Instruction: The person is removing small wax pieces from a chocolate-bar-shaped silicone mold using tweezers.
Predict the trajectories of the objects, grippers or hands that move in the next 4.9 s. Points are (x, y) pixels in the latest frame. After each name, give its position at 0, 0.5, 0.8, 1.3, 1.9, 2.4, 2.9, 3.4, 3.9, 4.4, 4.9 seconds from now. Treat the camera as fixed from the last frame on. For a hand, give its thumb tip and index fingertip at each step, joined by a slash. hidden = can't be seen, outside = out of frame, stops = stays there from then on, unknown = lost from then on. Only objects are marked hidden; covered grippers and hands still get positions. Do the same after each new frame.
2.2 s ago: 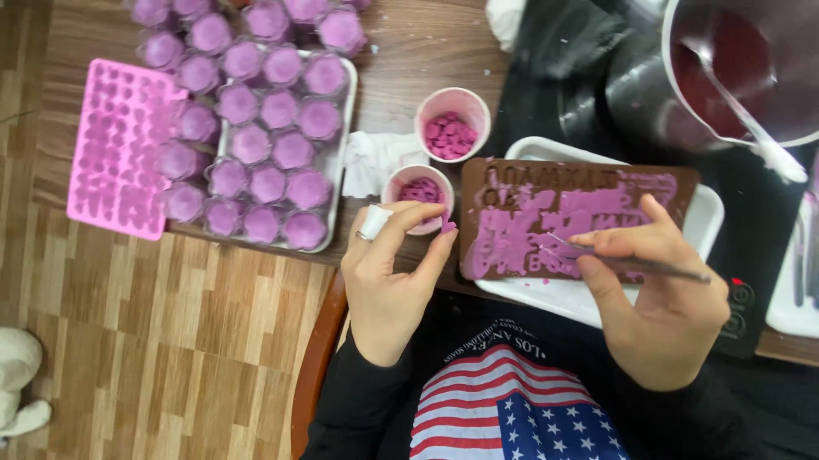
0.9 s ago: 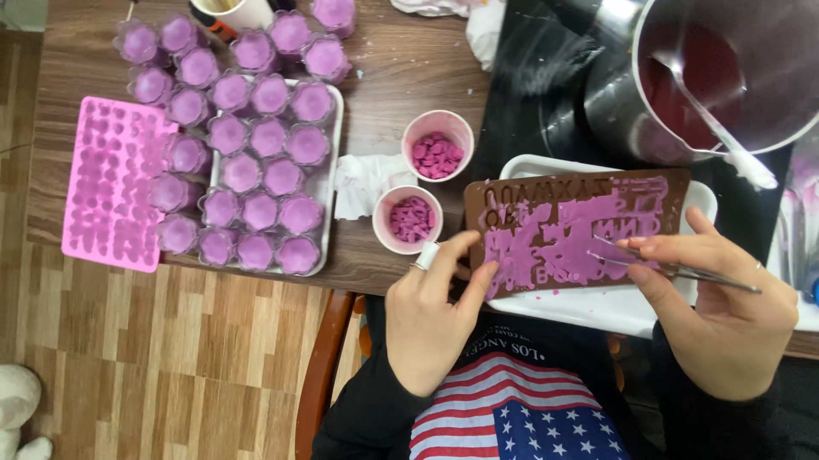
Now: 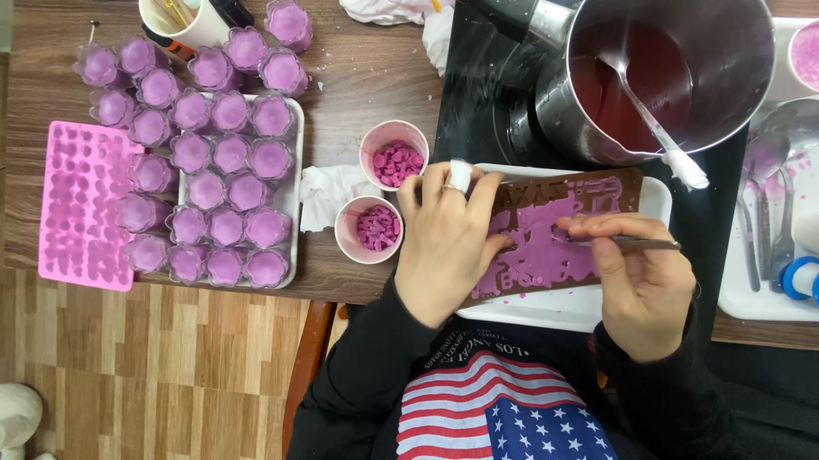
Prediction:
brown silicone alphabet mold: (548, 236) (534, 237) stops
metal tweezers: (619, 241) (581, 252) (547, 254) (544, 255) (544, 248) (538, 246) (541, 248) (542, 251) (543, 261) (546, 265) (546, 268)
left hand: (509, 239)/(499, 173) (512, 200)/(506, 192) (515, 195)/(509, 186) (520, 201)/(506, 162) (512, 232)/(507, 166) (510, 228)/(513, 172) (508, 226)/(509, 174) (508, 214)/(509, 158) (511, 222)/(513, 146) (512, 218)/(514, 161) (513, 220)/(515, 160)
right hand: (597, 242)/(594, 227) (564, 241)/(557, 231) (535, 244)/(529, 223) (520, 246)/(527, 221) (529, 237)/(534, 218) (525, 234)/(528, 217) (526, 236)/(526, 217) (521, 238)/(521, 215) (521, 241)/(519, 218) stops

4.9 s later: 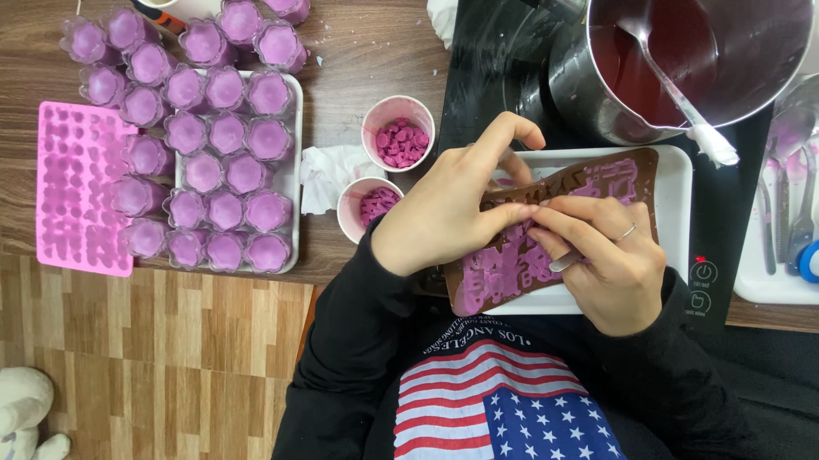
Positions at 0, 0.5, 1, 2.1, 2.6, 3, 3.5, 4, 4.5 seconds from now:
brown silicone alphabet mold: (550, 230) (547, 230) (545, 229) (551, 227) (550, 227) (549, 225) (543, 214) stops
metal tweezers: (563, 261) (561, 268) (566, 271) (563, 273) (591, 269) (623, 261) (615, 267) (615, 264) (615, 256)
small purple wax letter: hidden (529, 223) (532, 226) (529, 230) (549, 224) (573, 224) (568, 236) (563, 241) (561, 245)
left hand: (529, 209)/(535, 144) (524, 213)/(549, 134) (529, 213)/(549, 130) (517, 205)/(531, 125) (513, 202)/(531, 155) (527, 224)/(522, 210) (539, 255)/(569, 214) (545, 260)/(567, 222) (541, 263)/(562, 222)
right hand: (535, 234)/(539, 212) (530, 237)/(536, 206) (532, 238)/(544, 210) (527, 237)/(540, 225) (549, 226)/(560, 212) (566, 231)/(580, 217) (563, 243)/(560, 223) (558, 250)/(550, 232) (559, 257)/(548, 239)

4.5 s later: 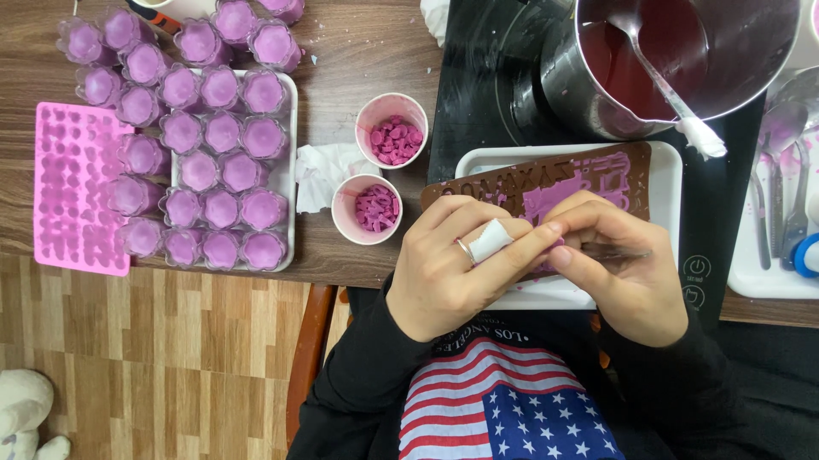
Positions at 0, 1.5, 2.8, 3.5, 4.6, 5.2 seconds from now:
metal tweezers: (612, 253) (695, 350) (626, 387) (670, 380) (647, 280) (642, 302)
small purple wax letter: (557, 243) (542, 256) (535, 259) (544, 254) (550, 272) (546, 273)
left hand: (536, 261)/(557, 219) (549, 267)/(538, 235) (543, 271)/(545, 235) (546, 266)/(548, 234) (562, 307)/(558, 268) (556, 310)/(554, 270)
right hand: (555, 254)/(545, 236) (681, 324)/(606, 324) (569, 367)/(580, 350) (619, 331)/(599, 326) (566, 252)/(581, 233) (557, 253)/(574, 236)

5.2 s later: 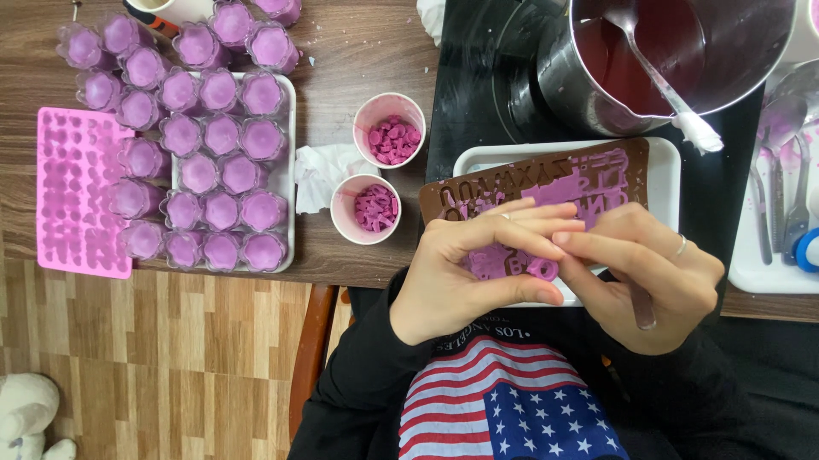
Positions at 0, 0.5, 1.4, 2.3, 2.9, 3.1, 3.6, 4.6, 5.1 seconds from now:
brown silicone alphabet mold: (535, 208) (535, 208) (535, 208) (535, 208) (588, 189) (571, 184) (567, 190) (559, 188) (551, 191)
metal tweezers: (639, 296) (644, 287) (608, 266) (660, 259) (637, 213) (619, 218) (583, 230) (562, 231) (576, 239)
small purple wax letter: (543, 268) (537, 272) (534, 261) (444, 177) hidden hidden hidden hidden hidden
left hand: (553, 305)/(550, 265) (553, 305)/(540, 266) (533, 281)/(544, 234) (446, 196)/(439, 160) (491, 216)/(474, 165) (502, 209)/(482, 150) (508, 197)/(478, 130) (497, 193)/(465, 119) (501, 201)/(424, 113)
right hand: (554, 249)/(570, 231) (561, 254)/(574, 231) (546, 255)/(536, 245) (595, 232)/(587, 211) (584, 196)/(590, 164) (572, 202)/(571, 168) (548, 213)/(548, 178) (524, 204)/(524, 176) (524, 209)/(524, 184)

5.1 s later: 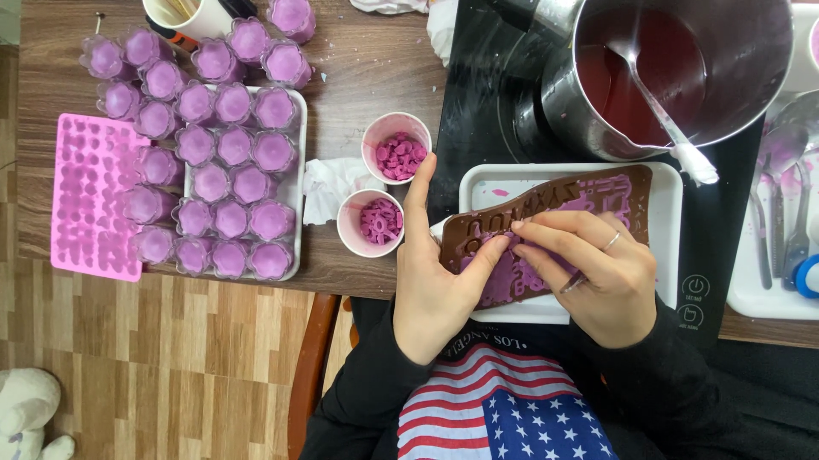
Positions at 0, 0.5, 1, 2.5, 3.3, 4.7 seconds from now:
metal tweezers: (572, 280) (566, 285) (571, 275) (614, 257) (671, 262) (695, 264)
small purple wax letter: (513, 235) (512, 235) (512, 237) (548, 231) (537, 255) (535, 260)
left hand: (500, 241)/(428, 153) (501, 240)/(431, 158) (502, 245)/(427, 158) (529, 252)/(528, 199) (542, 267)/(533, 245) (540, 270)/(536, 248)
right hand: (523, 247)/(522, 224) (524, 250)/(520, 221) (522, 250)/(522, 227) (562, 239)/(559, 234) (628, 234)/(606, 251) (735, 222)/(639, 253)

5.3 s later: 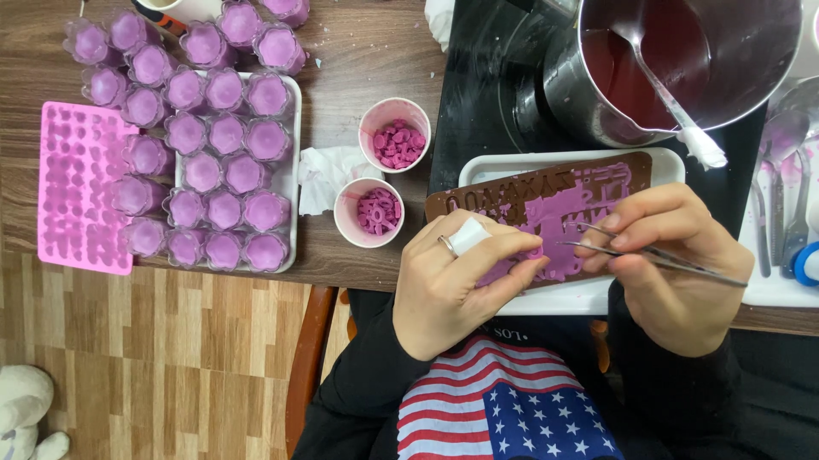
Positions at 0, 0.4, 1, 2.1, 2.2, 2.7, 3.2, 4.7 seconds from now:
metal tweezers: (657, 258) (636, 272) (620, 278) (633, 269) (623, 277) (632, 290) (634, 279) (684, 303)
small purple wax letter: (535, 253) (536, 252) (536, 255) (539, 257) (543, 262) (549, 273) (533, 266) (546, 254)
left hand: (542, 264)/(532, 241) (542, 265)/(533, 242) (538, 262)/(533, 240) (544, 277)/(535, 245) (549, 279)/(542, 250) (553, 294)/(549, 260) (539, 284)/(531, 253) (538, 272)/(538, 247)
right hand: (614, 253)/(617, 244) (584, 272)/(603, 258) (562, 271)/(586, 243) (576, 249)/(569, 236) (558, 261)/(555, 241) (548, 275)/(555, 254) (558, 252)/(571, 238) (641, 279)/(667, 255)

